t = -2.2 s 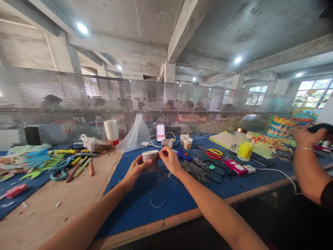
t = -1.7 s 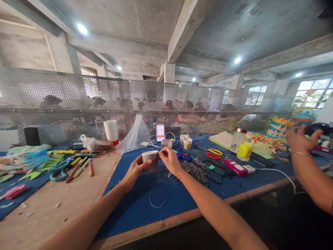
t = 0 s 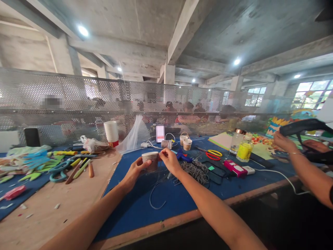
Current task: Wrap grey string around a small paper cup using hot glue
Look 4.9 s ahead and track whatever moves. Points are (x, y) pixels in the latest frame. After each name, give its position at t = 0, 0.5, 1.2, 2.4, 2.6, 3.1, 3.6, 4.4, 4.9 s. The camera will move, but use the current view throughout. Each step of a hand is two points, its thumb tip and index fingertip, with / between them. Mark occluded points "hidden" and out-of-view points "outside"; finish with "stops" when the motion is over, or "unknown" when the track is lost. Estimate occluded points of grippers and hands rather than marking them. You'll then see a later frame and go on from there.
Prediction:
small string-wrapped paper cup: (150, 161) (149, 159) (148, 158) stops
blue hot glue gun: (184, 156) (184, 156) (184, 156) (184, 156) (182, 156) (179, 155) (175, 145) (163, 159) (164, 159)
right hand: (159, 153)/(160, 155) (150, 160)/(153, 157) (147, 168)/(153, 155) (165, 152)/(163, 150) (178, 152)/(178, 148) (184, 159)/(185, 155) (173, 147)/(175, 145) (158, 163)/(161, 165) (157, 164)/(163, 165)

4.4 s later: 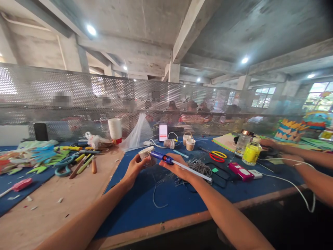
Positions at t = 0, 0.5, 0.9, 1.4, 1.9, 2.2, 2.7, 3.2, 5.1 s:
blue hot glue gun: (165, 159) (166, 159) (166, 159) (166, 159) (167, 159) (167, 159) (168, 158) (169, 157) (175, 147)
right hand: (160, 162)/(163, 165) (159, 164)/(165, 165) (159, 164)/(166, 165) (159, 164)/(167, 164) (162, 162)/(167, 165) (161, 162)/(168, 164) (163, 160)/(167, 165) (162, 160)/(169, 164) (172, 151)/(174, 150)

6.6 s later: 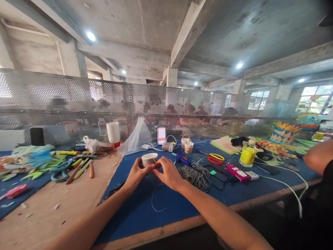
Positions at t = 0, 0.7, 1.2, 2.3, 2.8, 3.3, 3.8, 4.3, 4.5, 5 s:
strand of grey string: (153, 194) (154, 193) (154, 192) (154, 193) (154, 193) (157, 192) (161, 193) stops
left hand: (154, 164)/(148, 162) (154, 163)/(150, 160) (155, 165)/(152, 159) (155, 166)/(155, 159) stops
right hand: (153, 170)/(155, 167) (161, 158)/(162, 162) (162, 158)/(163, 163) (162, 159)/(163, 164) (160, 159)/(163, 163) (162, 156)/(164, 162) (153, 169)/(157, 160) (184, 150)/(182, 149) (204, 152)/(203, 150) (209, 155)/(209, 153)

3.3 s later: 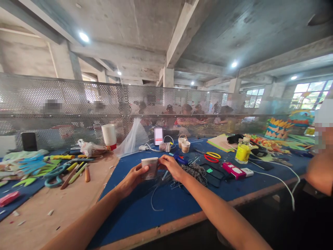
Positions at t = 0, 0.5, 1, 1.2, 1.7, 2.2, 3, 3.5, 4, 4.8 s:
small string-wrapped paper cup: (150, 168) (148, 165) (147, 166) (148, 167) (148, 167) (148, 168) (148, 168) (148, 167) (147, 168) (142, 163)
red and yellow scissors: (210, 156) (210, 156) (210, 156) (210, 156) (210, 156) (203, 157) (196, 160) (194, 163) (197, 162) (153, 161)
left hand: (149, 166)/(155, 162) (147, 164)/(154, 161) (148, 164)/(151, 161) (147, 164)/(152, 161) (147, 165)/(152, 162) (148, 165)/(152, 161) (148, 166)/(152, 162) (148, 166)/(152, 162) (148, 166)/(152, 162) (144, 161)/(145, 159)
right hand: (157, 157)/(160, 162) (149, 170)/(154, 161) (180, 150)/(179, 149) (200, 151)/(199, 149) (205, 154)/(205, 152) (207, 154)/(208, 152) (203, 155)/(207, 155) (200, 158)/(204, 157) (203, 152)/(207, 157) (161, 164)/(161, 159)

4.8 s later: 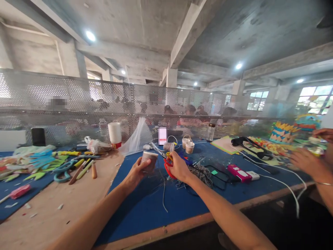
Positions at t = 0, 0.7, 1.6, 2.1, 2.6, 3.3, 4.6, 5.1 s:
right hand: (166, 164)/(167, 158) (166, 167)/(168, 162) (168, 168)/(171, 161) (168, 167)/(170, 160) (168, 167)/(170, 161) (169, 167)/(170, 163) (168, 171)/(170, 167) (167, 171)/(170, 165)

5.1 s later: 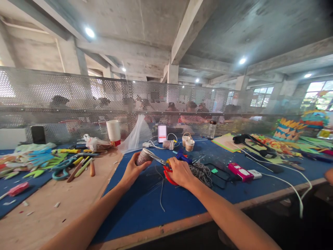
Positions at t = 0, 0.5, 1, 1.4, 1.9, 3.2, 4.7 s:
left hand: (152, 160)/(146, 154) (151, 160)/(145, 153) (145, 155)/(149, 155) (147, 156)/(149, 156) (148, 157)/(149, 157) (148, 158)/(147, 155) (145, 155)/(147, 153)

